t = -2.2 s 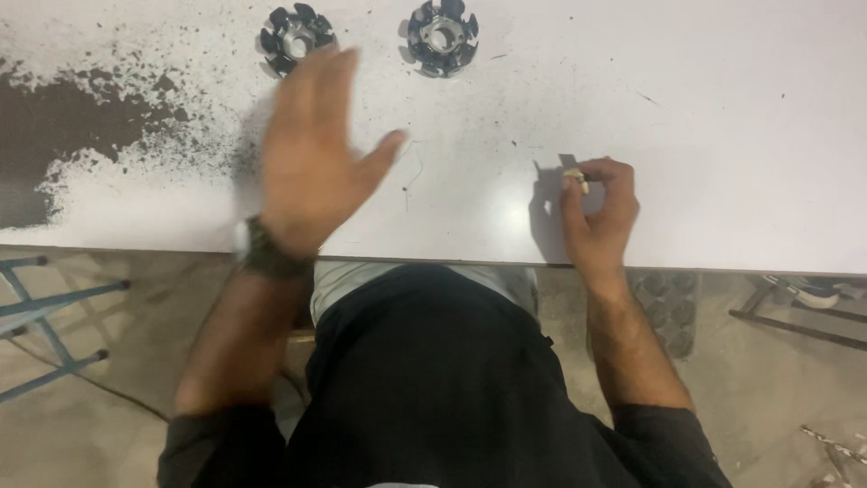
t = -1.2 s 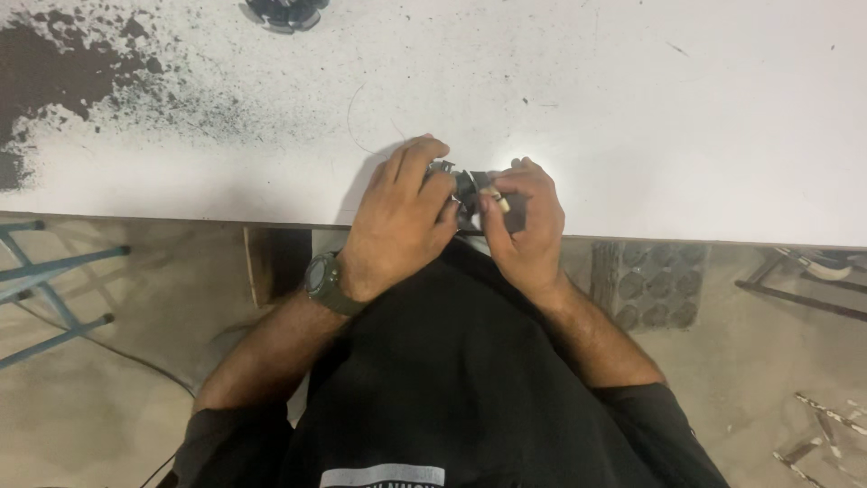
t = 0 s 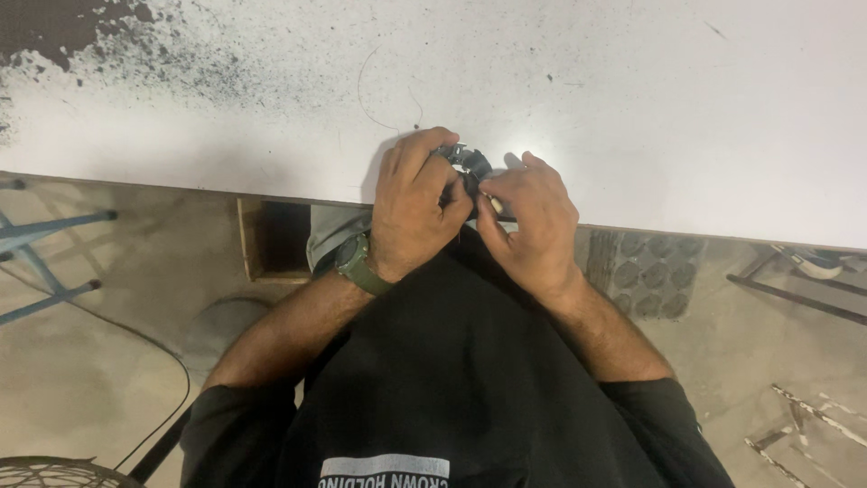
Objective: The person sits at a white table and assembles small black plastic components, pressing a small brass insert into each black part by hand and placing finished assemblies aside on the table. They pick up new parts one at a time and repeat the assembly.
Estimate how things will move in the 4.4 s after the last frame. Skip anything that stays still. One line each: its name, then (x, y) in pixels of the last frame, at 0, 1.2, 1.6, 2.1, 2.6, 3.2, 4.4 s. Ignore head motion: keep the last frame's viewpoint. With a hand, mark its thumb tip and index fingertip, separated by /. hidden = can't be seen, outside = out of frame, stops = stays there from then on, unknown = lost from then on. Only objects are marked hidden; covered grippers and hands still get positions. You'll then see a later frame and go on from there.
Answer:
small blade tool with cream handle: (493, 202) (496, 192) (492, 202) (486, 204) (487, 213) hidden (559, 160)
black round stator core with metal hub: outside outside outside outside outside outside (415, 103)
left hand: (454, 182)/(450, 175) (443, 173)/(443, 161) (448, 179)/(451, 158) (441, 186)/(440, 173) (439, 187)/(436, 179) (430, 191)/(433, 181) (433, 147)/(394, 78)
right hand: (481, 196)/(487, 184) (483, 184)/(493, 173) (479, 195)/(487, 186) (472, 201)/(480, 190) (468, 201)/(477, 194) (456, 214)/(465, 199) (549, 162)/(559, 152)

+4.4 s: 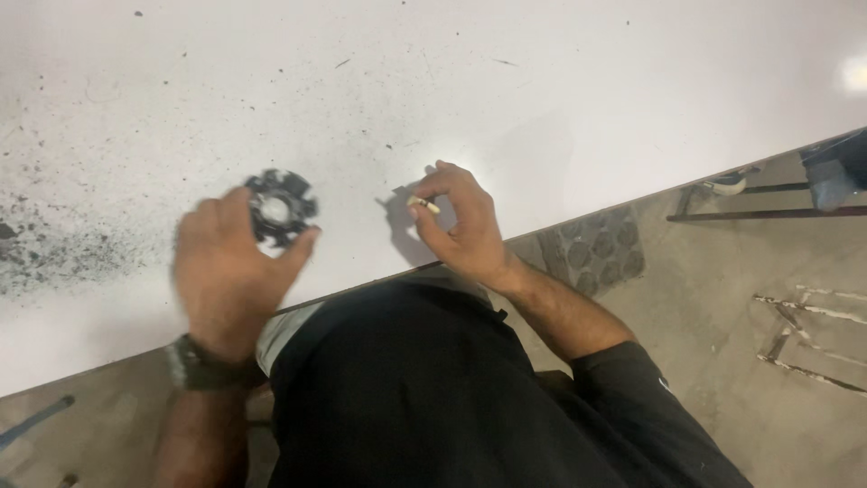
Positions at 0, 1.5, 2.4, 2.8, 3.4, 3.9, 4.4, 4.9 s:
small blade tool with cream handle: (423, 203) (384, 249) (387, 241) (385, 236) (380, 255) (378, 258) (384, 267) (419, 226)
black round stator core with metal hub: (276, 209) (345, 245) (339, 248) (344, 251) stops
left hand: (315, 233)/(254, 194) (356, 242)/(346, 238) (342, 240)/(332, 219) (342, 247)/(337, 233) (334, 248)/(327, 241) (334, 247)/(325, 245) (334, 252)/(325, 248) (329, 253)/(323, 249)
right hand: (416, 208)/(419, 197) (378, 249)/(373, 235) (378, 236)/(378, 228) (376, 237)/(374, 226) (369, 253)/(368, 244) (367, 256)/(365, 247) (368, 257)/(364, 252) (365, 259)/(358, 256)

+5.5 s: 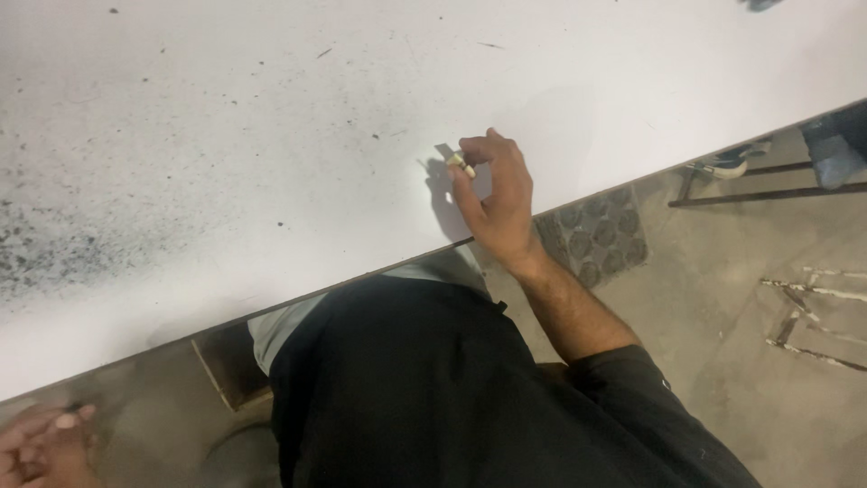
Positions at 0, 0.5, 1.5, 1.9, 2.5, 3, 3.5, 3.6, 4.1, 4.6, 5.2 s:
small blade tool with cream handle: (458, 161) (422, 160) (352, 169) (396, 174) (388, 212) (375, 216) (382, 240) (381, 241) (380, 244) (378, 241) (373, 242)
black round stator core with metal hub: hidden hidden outside (115, 238) (352, 241) (339, 240) (339, 236) (337, 236) (339, 238) (335, 237) (333, 241)
left hand: (65, 393)/(57, 389) (207, 392)/(205, 387) outside (158, 275)/(58, 188) (388, 263)/(335, 210) (316, 292)/(293, 274) (347, 242)/(337, 223) (346, 241)/(339, 224) (352, 245)/(343, 234) (347, 238)/(337, 231) (342, 238)/(330, 234)
right hand: (457, 169)/(464, 149) (423, 165)/(427, 156) (353, 180)/(357, 174) (399, 182)/(403, 179) (391, 222)/(402, 198) (370, 219)/(374, 206) (378, 241)/(379, 225) (374, 242)/(373, 228) (369, 242)/(368, 228) stops

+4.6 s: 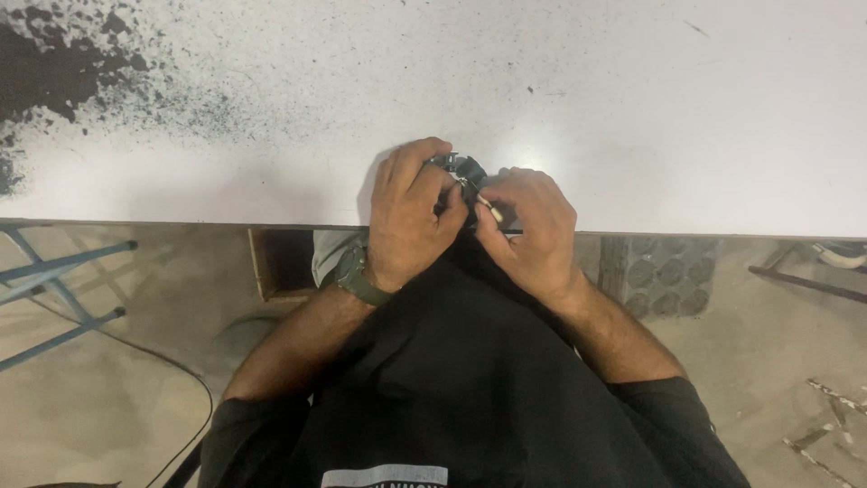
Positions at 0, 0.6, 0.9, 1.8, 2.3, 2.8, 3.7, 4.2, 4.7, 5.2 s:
small blade tool with cream handle: (490, 209) (485, 208) (493, 201) (481, 216) (477, 217) (667, 166) (566, 191) (472, 199) (464, 181) (468, 214)
black round stator core with metal hub: (454, 188) (451, 191) (452, 193) (460, 198) (457, 195) (655, 116) (706, 93) stops
black round stator core with metal hub: hidden hidden hidden hidden hidden (1, 63) (398, 207) (429, 196) stops
left hand: (454, 192)/(450, 182) (450, 190)/(442, 183) (446, 179)/(445, 160) (440, 189)/(437, 178) (437, 198)/(433, 188) (46, 74)/outside (436, 256)/(388, 143) (446, 222)/(428, 199) (417, 222)/(418, 201) (427, 195)/(424, 182)
right hand: (479, 205)/(489, 191) (477, 202)/(482, 190) (482, 192)/(492, 184) (466, 209)/(474, 197) (469, 210)/(470, 198) (652, 169)/(671, 162) (567, 196)/(584, 186) (464, 199)/(471, 185) (459, 187)/(467, 174) (455, 209)/(459, 194)

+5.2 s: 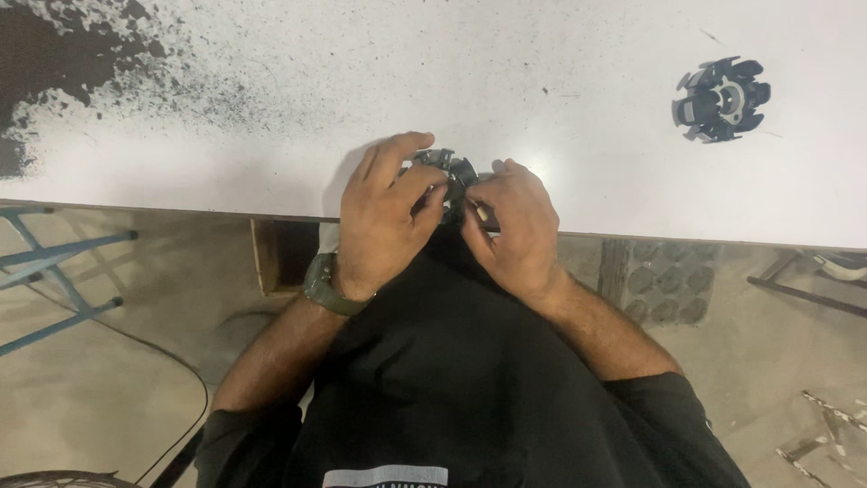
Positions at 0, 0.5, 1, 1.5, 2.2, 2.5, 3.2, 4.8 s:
small blade tool with cream handle: (480, 211) (478, 204) (475, 206) (472, 205) (480, 197) (480, 183) (474, 208) hidden
left hand: (440, 191)/(437, 178) (445, 186)/(438, 182) (438, 185)/(435, 181) (437, 181)/(434, 181) (425, 171)/(422, 159) (434, 184)/(433, 171) (427, 175)/(426, 166) (304, 242)/(305, 231)
right hand: (467, 207)/(472, 191) (467, 200)/(473, 185) (464, 199)/(470, 189) (464, 196)/(466, 190) (467, 190)/(476, 180) (467, 182)/(472, 171) (458, 204)/(466, 195) unknown

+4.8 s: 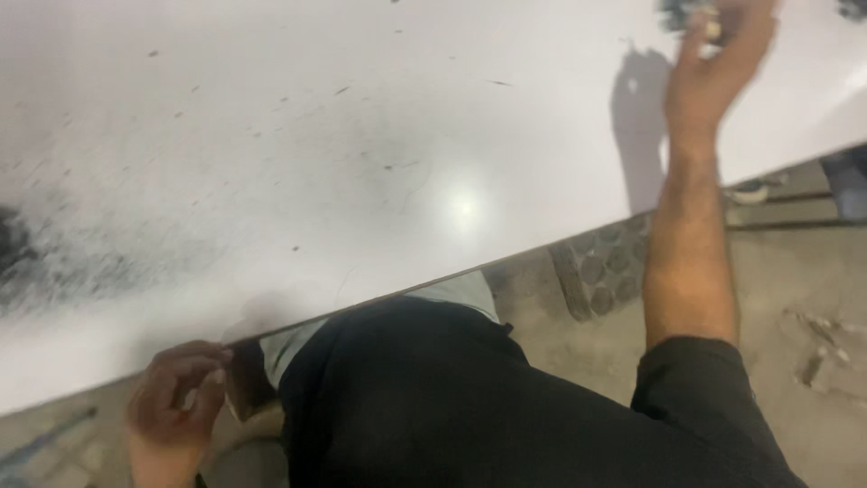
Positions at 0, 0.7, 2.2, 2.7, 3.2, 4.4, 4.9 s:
small blade tool with cream handle: hidden (290, 344) (383, 273) (378, 273) (376, 271) (381, 258) (379, 253)
black round stator core with metal hub: hidden outside (341, 268) stops
left hand: (224, 369)/(221, 359) (38, 229)/outside (351, 272)/(337, 262) (347, 276)/(339, 269) (347, 264)/(340, 265) (339, 261)/(324, 249) (332, 270)/(330, 256)

